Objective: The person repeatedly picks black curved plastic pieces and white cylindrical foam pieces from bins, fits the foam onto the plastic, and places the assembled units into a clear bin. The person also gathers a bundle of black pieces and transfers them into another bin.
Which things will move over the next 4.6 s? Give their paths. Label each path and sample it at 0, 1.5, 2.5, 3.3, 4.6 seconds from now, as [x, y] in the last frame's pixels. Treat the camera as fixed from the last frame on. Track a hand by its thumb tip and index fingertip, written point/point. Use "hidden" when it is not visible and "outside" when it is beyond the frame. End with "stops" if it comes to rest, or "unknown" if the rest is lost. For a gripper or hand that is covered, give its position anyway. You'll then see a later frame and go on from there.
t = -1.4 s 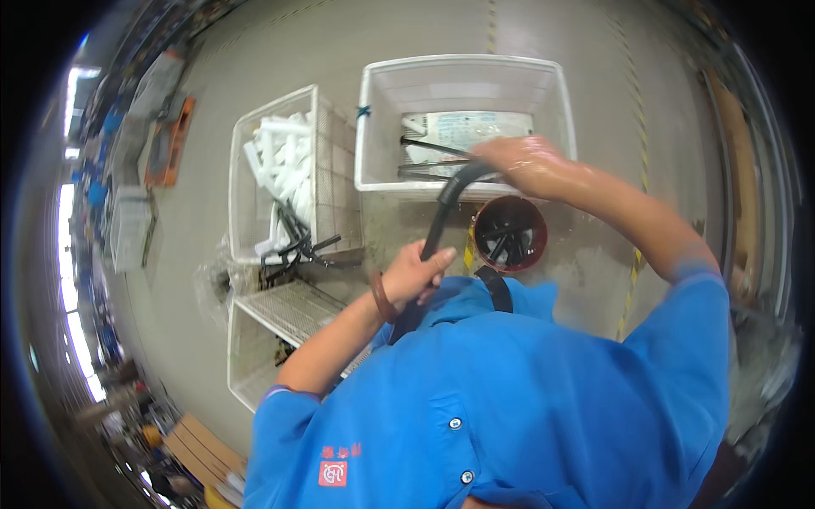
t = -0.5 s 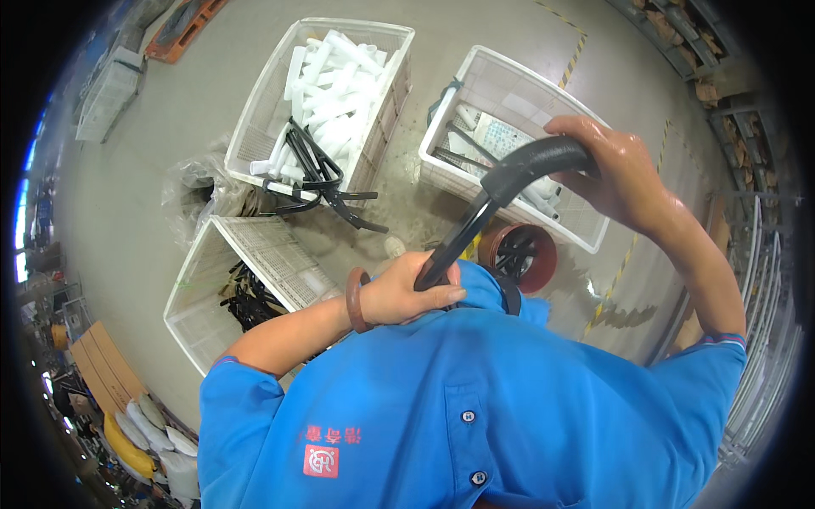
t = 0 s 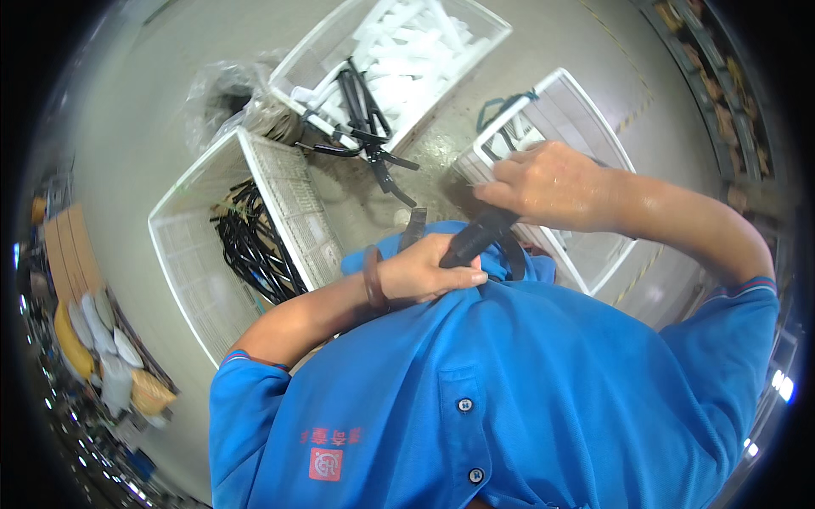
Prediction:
curved black metal tube: [456, 258] [322, 202] [377, 242] [445, 219] [588, 214]
black foam grip: [522, 197] [324, 86] [430, 146] [527, 205] hidden
white foam sleeve: hidden [406, 47] [477, 140] [543, 141] [648, 266]
left hand: [481, 278]/[475, 278] [317, 111]/[343, 121] [408, 218]/[410, 223] [525, 255]/[517, 249] [474, 161]/[471, 154]
right hand: [514, 213]/[509, 193] [426, 37]/[429, 28] [498, 153]/[490, 103] [612, 179]/[617, 155] [661, 225]/[656, 229]

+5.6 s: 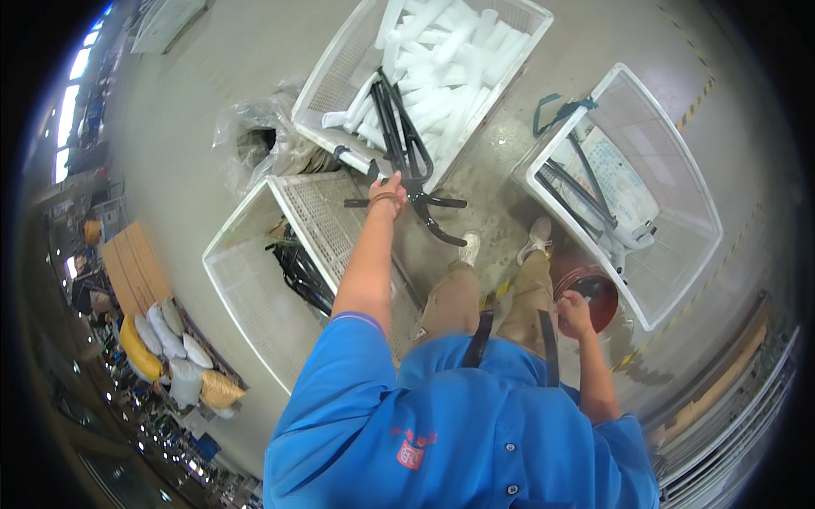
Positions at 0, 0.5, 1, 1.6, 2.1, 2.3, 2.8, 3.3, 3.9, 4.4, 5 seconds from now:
curved black metal tube: [392, 146] [391, 149] [491, 459] [540, 304] [523, 283] [534, 283] [607, 339] [638, 413] [630, 430] [612, 446] [615, 450]
black foam grip: hidden hidden hidden hidden [550, 297] [571, 315] [623, 378] [654, 415] [651, 439] [638, 461] [645, 459]
left hand: [400, 175]/[383, 177] [394, 120]/[371, 113] outside [543, 294]/[531, 292] [528, 272]/[516, 270] [538, 273]/[524, 266] [615, 349]/[607, 343] [636, 421]/[633, 409] [633, 436]/[627, 426] [615, 454]/[609, 442] [616, 462]/[607, 447]
right hand: [562, 298]/[562, 293] [495, 264]/[526, 216] [459, 395]/[475, 394] [571, 286]/[579, 286] [570, 274]/[575, 276] [582, 299]/[585, 298] [615, 383]/[629, 372] [646, 416]/[660, 414] [643, 439]/[662, 431] [640, 459]/[626, 455] [624, 456]/[641, 451]

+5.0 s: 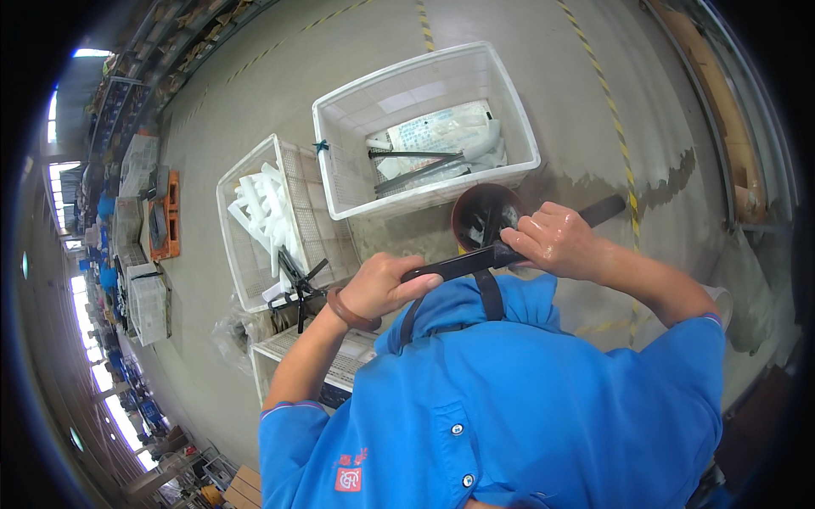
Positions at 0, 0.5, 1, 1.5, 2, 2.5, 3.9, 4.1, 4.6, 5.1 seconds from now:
curved black metal tube: [401, 276] [413, 300] [365, 261] [410, 302] [321, 276] [344, 286] [245, 319] [251, 325] [290, 341] [272, 360]
black foam grip: [560, 230] [541, 289] [484, 198] [481, 291] [446, 216] [426, 177] [208, 233] [213, 244] [251, 262] [234, 275]
left hand: [436, 283]/[415, 284] [447, 313]/[424, 299] [388, 259]/[372, 267] [431, 305]/[407, 293] [346, 310]/[339, 295] [374, 340]/[369, 341] [274, 332]/[278, 344] [279, 340]/[282, 348] [313, 350]/[312, 357] [284, 355]/[286, 361]
right hand: [514, 266]/[512, 236] [492, 313]/[506, 305] [448, 237]/[411, 209] [440, 322]/[455, 299] [401, 249]/[406, 218] [407, 212]/[417, 193] [214, 232]/[197, 238] [222, 239]/[198, 250] [263, 275]/[260, 269] [235, 253]/[217, 254]

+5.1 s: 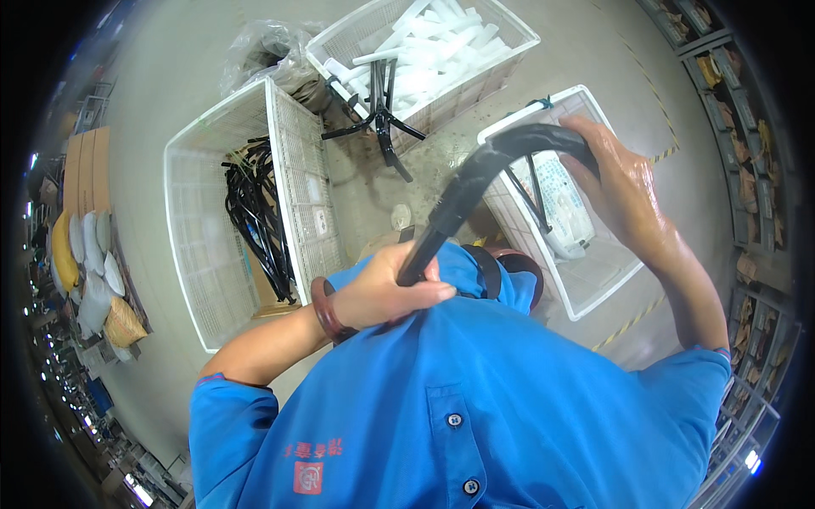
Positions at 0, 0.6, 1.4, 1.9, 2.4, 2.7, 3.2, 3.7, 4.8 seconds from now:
curved black metal tube: [420, 257] [445, 256] [440, 278] [411, 233] [377, 197] [386, 174] [343, 154] [323, 149] [380, 173]
black foam grip: [522, 140] [536, 148] [490, 203] [444, 131] [407, 75] [413, 83] [353, 98] [336, 75] hidden
white foam sleeve: hidden hidden hidden hidden hidden hidden [448, 121] [449, 113] [458, 105]
left hand: [454, 288]/[432, 281] [467, 298]/[448, 289] [453, 296]/[448, 286] [408, 226]/[401, 215] [380, 147]/[372, 149] [403, 112]/[393, 120] [350, 117]/[355, 131] [328, 97]/[337, 110] [424, 160]/[414, 158]
right hand: [569, 157]/[565, 121] [554, 163]/[520, 120] [470, 235]/[464, 223] [423, 171]/[418, 164] [374, 126]/[374, 119] [408, 115]/[404, 115] [453, 81]/[449, 77] [469, 71]/[466, 69] [467, 79]/[463, 68]

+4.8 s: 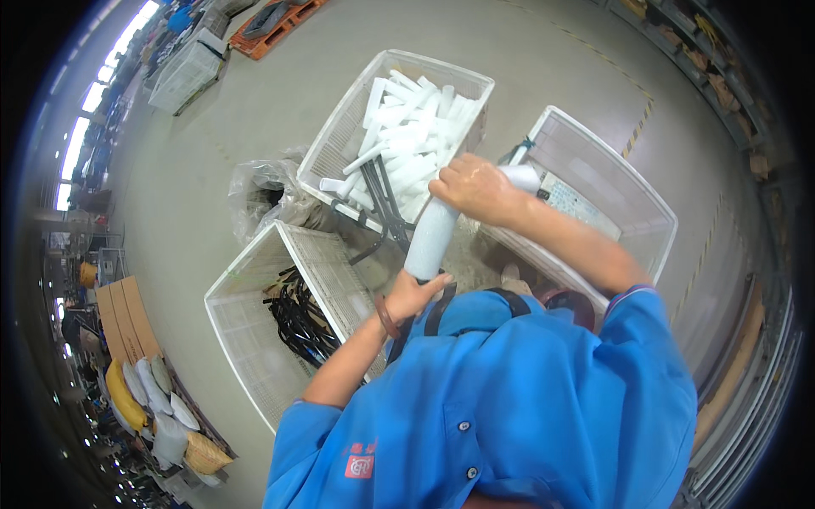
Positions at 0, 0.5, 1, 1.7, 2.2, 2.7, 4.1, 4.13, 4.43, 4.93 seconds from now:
curved black metal tube: [415, 286] [465, 264] [513, 242] [553, 218] stops
white foam sleeve: [456, 197] [559, 186] [614, 283] [597, 257] [588, 273] stops
curved black metal tube: [380, 213] [380, 213] [380, 213] [380, 213] [382, 215] [321, 251] [484, 309] [484, 308] [488, 300] [528, 303]
black foam grip: hidden hidden hidden hidden hidden hidden hidden hidden [560, 330] [604, 365]
left hand: [451, 280]/[442, 278] [500, 267]/[496, 270] [584, 242]/[591, 224] [393, 337]/[390, 338] [378, 265]/[370, 255] [307, 179]/[314, 167] [492, 290]/[478, 295] [493, 289]/[479, 293] [506, 282]/[502, 282] [573, 319]/[559, 316]
right hand: [457, 192]/[449, 187] [537, 213]/[531, 208] [601, 253]/[600, 246] [593, 233]/[593, 219] [509, 308]/[508, 301] [338, 258]/[329, 232] [532, 314]/[536, 314] [534, 314]/[537, 313] [556, 336]/[561, 322] [601, 386]/[611, 371]

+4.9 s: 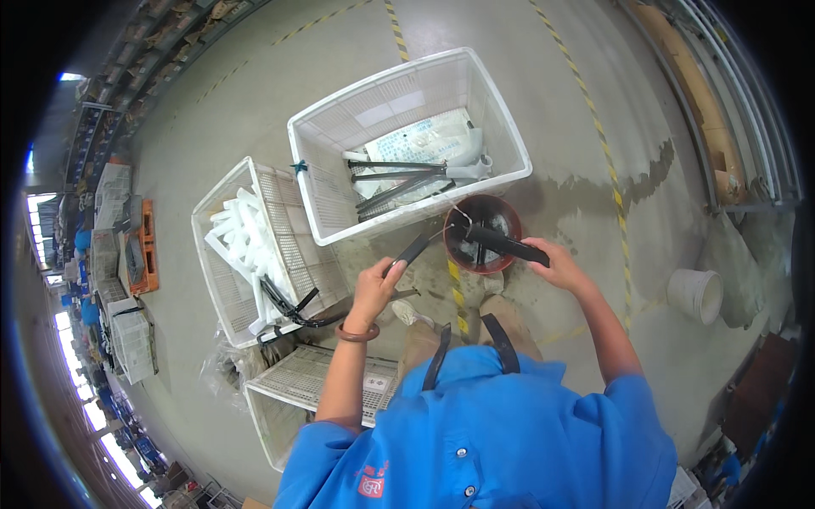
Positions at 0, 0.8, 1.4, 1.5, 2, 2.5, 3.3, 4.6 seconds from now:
curved black metal tube: [376, 286] [370, 297] [374, 316] [383, 321] [387, 330] [393, 336] [388, 295] [383, 377]
black foam grip: [509, 247] [518, 246] [480, 275] [486, 277] [499, 267] [496, 291] [483, 248] [345, 267]
left hand: [401, 265]/[395, 273] [409, 295]/[399, 295] [405, 318]/[393, 314] [413, 327]/[398, 320] [412, 330]/[396, 325] [416, 337]/[401, 337] [392, 356]/[353, 302] [389, 411]/[392, 404]
right hand: [530, 266]/[526, 243] [532, 254]/[510, 228] [476, 298]/[445, 271] [481, 301]/[450, 275] [482, 298]/[443, 277] [474, 318]/[442, 296] [465, 276]/[456, 249] [361, 262]/[353, 244]

